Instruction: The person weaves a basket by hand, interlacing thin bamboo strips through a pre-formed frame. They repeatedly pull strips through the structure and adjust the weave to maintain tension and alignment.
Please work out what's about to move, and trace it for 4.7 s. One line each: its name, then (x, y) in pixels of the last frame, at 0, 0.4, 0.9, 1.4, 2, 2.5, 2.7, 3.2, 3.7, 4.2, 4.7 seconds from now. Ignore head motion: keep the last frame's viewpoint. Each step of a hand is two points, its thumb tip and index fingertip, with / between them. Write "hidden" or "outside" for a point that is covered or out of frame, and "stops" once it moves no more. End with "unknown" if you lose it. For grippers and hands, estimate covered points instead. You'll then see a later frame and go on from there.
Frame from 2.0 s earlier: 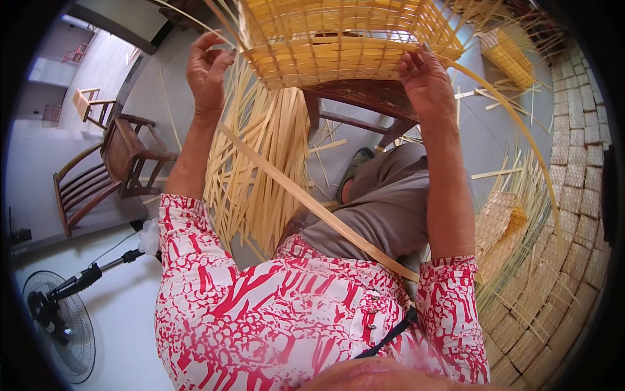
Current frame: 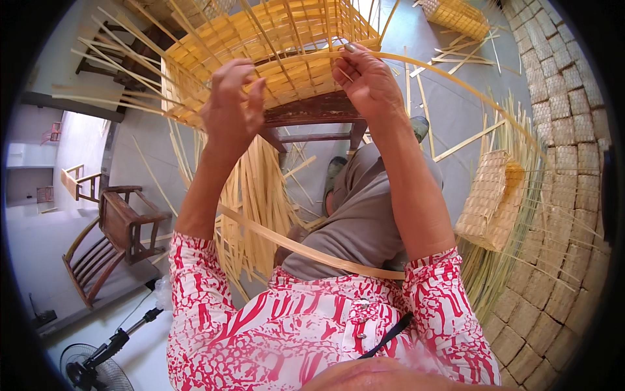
yellow woven bamboo basket: (273, 57) (261, 53) (257, 52) (260, 56) (277, 53) (265, 71) (269, 69) (275, 73) (285, 76) (284, 88) (288, 102)
long yellow bamboo strip: (415, 62) (408, 91) (407, 148) (425, 20) (405, 44) (421, 85) (416, 86) (405, 92) (406, 92) (405, 80) (395, 89)
left hand: (266, 78)/(259, 55) (320, 64)/(314, 60) (321, 65)/(313, 60) (311, 44)/(306, 43) (281, 45)/(281, 45) (232, 72)/(232, 62) (276, 88)/(273, 78) (300, 75)/(289, 73) (295, 80)/(289, 78) (292, 92)/(294, 84) (290, 105)/(292, 96)
right hand: (350, 51)/(350, 44) (385, 44)/(372, 44) (355, 30)/(345, 44) (423, 38)/(405, 35) (373, 39)/(397, 14) (340, 71)/(334, 67) (325, 81)/(326, 78) (311, 90)/(308, 87) (309, 88)/(308, 84) (309, 91)/(312, 86) (305, 98)/(313, 97)

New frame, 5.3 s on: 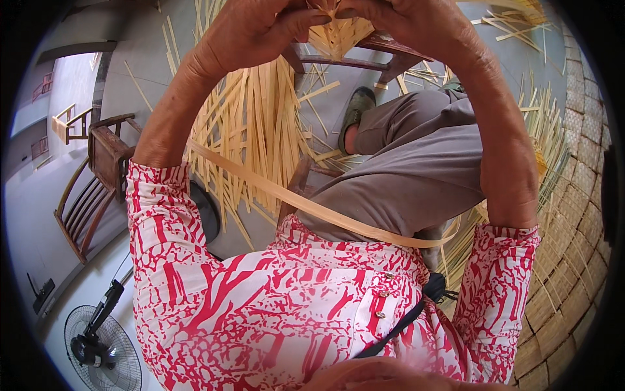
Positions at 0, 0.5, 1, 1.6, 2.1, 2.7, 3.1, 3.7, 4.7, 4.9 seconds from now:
yellow woven bamboo basket: (334, 24) (332, 27) outside outside outside outside outside outside outside outside
long yellow bamboo strip: (483, 3) outside outside (449, 112) (424, 67) outside outside outside (497, 32) (492, 35)
left hand: (324, 13)/(323, 4) (295, 14)/outside outside outside (304, 3)/outside outside outside (222, 10)/(224, 7) outside outside
right hand: (347, 8)/(363, 6) (328, 3)/outside outside outside outside outside outside outside outside outside

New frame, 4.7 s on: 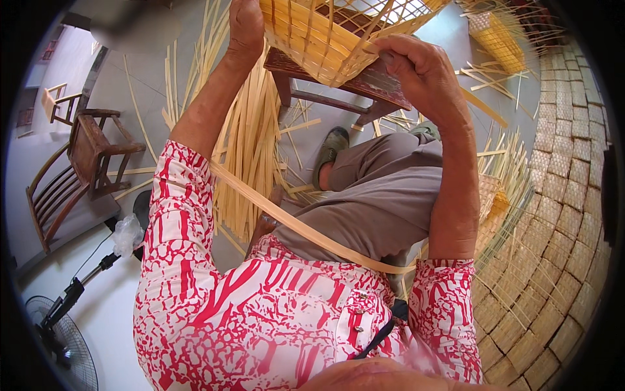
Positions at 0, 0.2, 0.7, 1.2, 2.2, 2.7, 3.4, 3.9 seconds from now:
yellow woven bamboo basket: (337, 29) (331, 30) (348, 25) (346, 40) (351, 14) outside outside (365, 2)
long yellow bamboo strip: (474, 101) (468, 103) (464, 87) (469, 83) (450, 23) (418, 78) (405, 103) outside
left hand: outside outside (349, 39)/(351, 32) (343, 51)/(345, 48) (312, 37)/(303, 33) (316, 39)/(305, 31) (320, 36)/(315, 27) (321, 32)/(316, 25)
right hand: (388, 55)/(377, 46) (383, 52)/(376, 39) (367, 47)/(364, 39) (367, 48)/(384, 50) (371, 31)/(378, 29) (401, 16)/(380, 7) outside (430, 7)/(402, 10)

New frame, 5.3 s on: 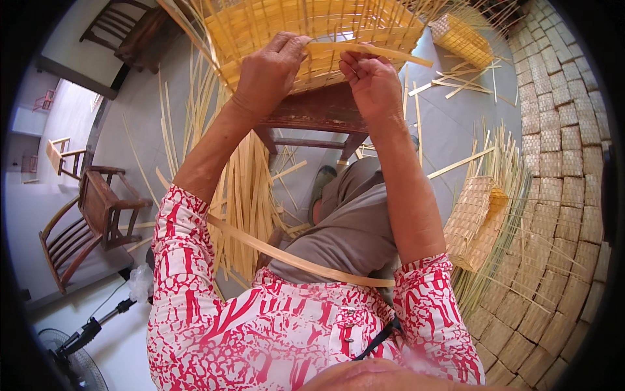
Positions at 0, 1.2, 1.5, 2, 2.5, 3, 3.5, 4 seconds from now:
yellow woven bamboo basket: (314, 39) (311, 40) (316, 43) (309, 55) (312, 42) (305, 37) stops
long yellow bamboo strip: (356, 48) (350, 41) (345, 48) (338, 51) (357, 42) (355, 44) (343, 45) (348, 38)
left hand: (303, 55)/(308, 40) (309, 44)/(309, 39) (301, 47)/(308, 36) (289, 60)/(290, 35) (339, 39)/(332, 38) (338, 38)/(332, 36) (341, 46)/(341, 41) (336, 29)/(333, 26)
right hand: (364, 55)/(362, 44) (352, 38)/(352, 37) (370, 54)/(367, 57) (364, 46)/(364, 51) (366, 40)/(365, 44) (368, 54)/(371, 45) (350, 30)/(347, 26) (376, 40)/(369, 36)

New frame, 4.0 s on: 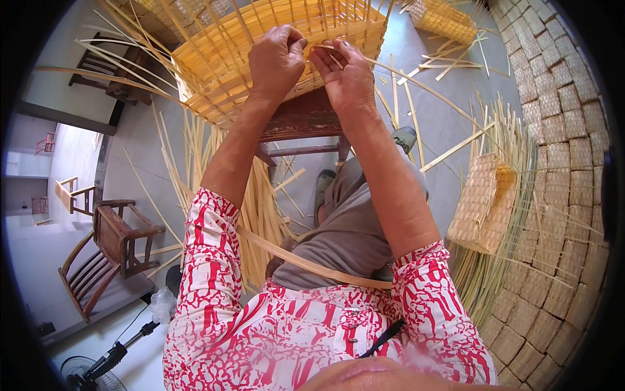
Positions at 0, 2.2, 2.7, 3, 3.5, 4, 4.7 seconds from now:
yellow woven bamboo basket: (273, 54) (284, 64) (282, 67) (286, 70) (281, 74) (279, 83) (256, 84)
long yellow bamboo strip: (314, 46) (332, 36) (328, 40) (330, 47) (301, 61) (312, 68) hidden
left hand: (301, 40)/(298, 38) (300, 39)/(301, 38) (299, 44)/(297, 42) (300, 53)/(297, 50) (272, 60)/(272, 56) (293, 43)/(291, 46) (301, 55)/(296, 34)
right hand: (342, 42)/(335, 39) (364, 28)/(367, 30) (362, 37)/(369, 41) (359, 44)/(366, 46) (329, 56)/(328, 51) (330, 65)/(328, 62) (327, 69)/(334, 68)

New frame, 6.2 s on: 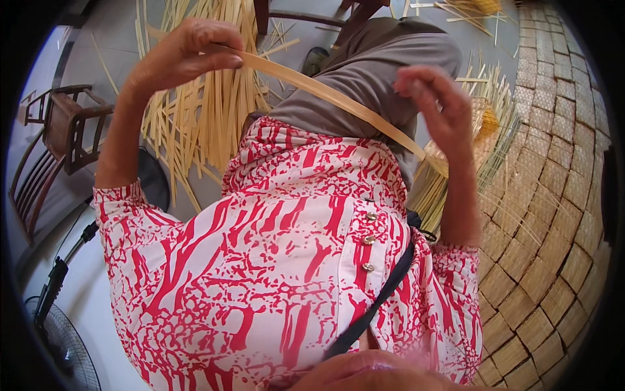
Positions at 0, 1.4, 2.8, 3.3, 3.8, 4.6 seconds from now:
wide pale bamboo strip: (317, 89) outside outside outside outside outside
left hand: (240, 63)/(237, 56) (158, 18)/(151, 24) outside outside unknown
right hand: (413, 83)/(403, 71) (465, 31)/(487, 43) (494, 50)/(497, 56) (505, 67)/(506, 71) (491, 68)/(495, 73) (493, 71)/(492, 72)

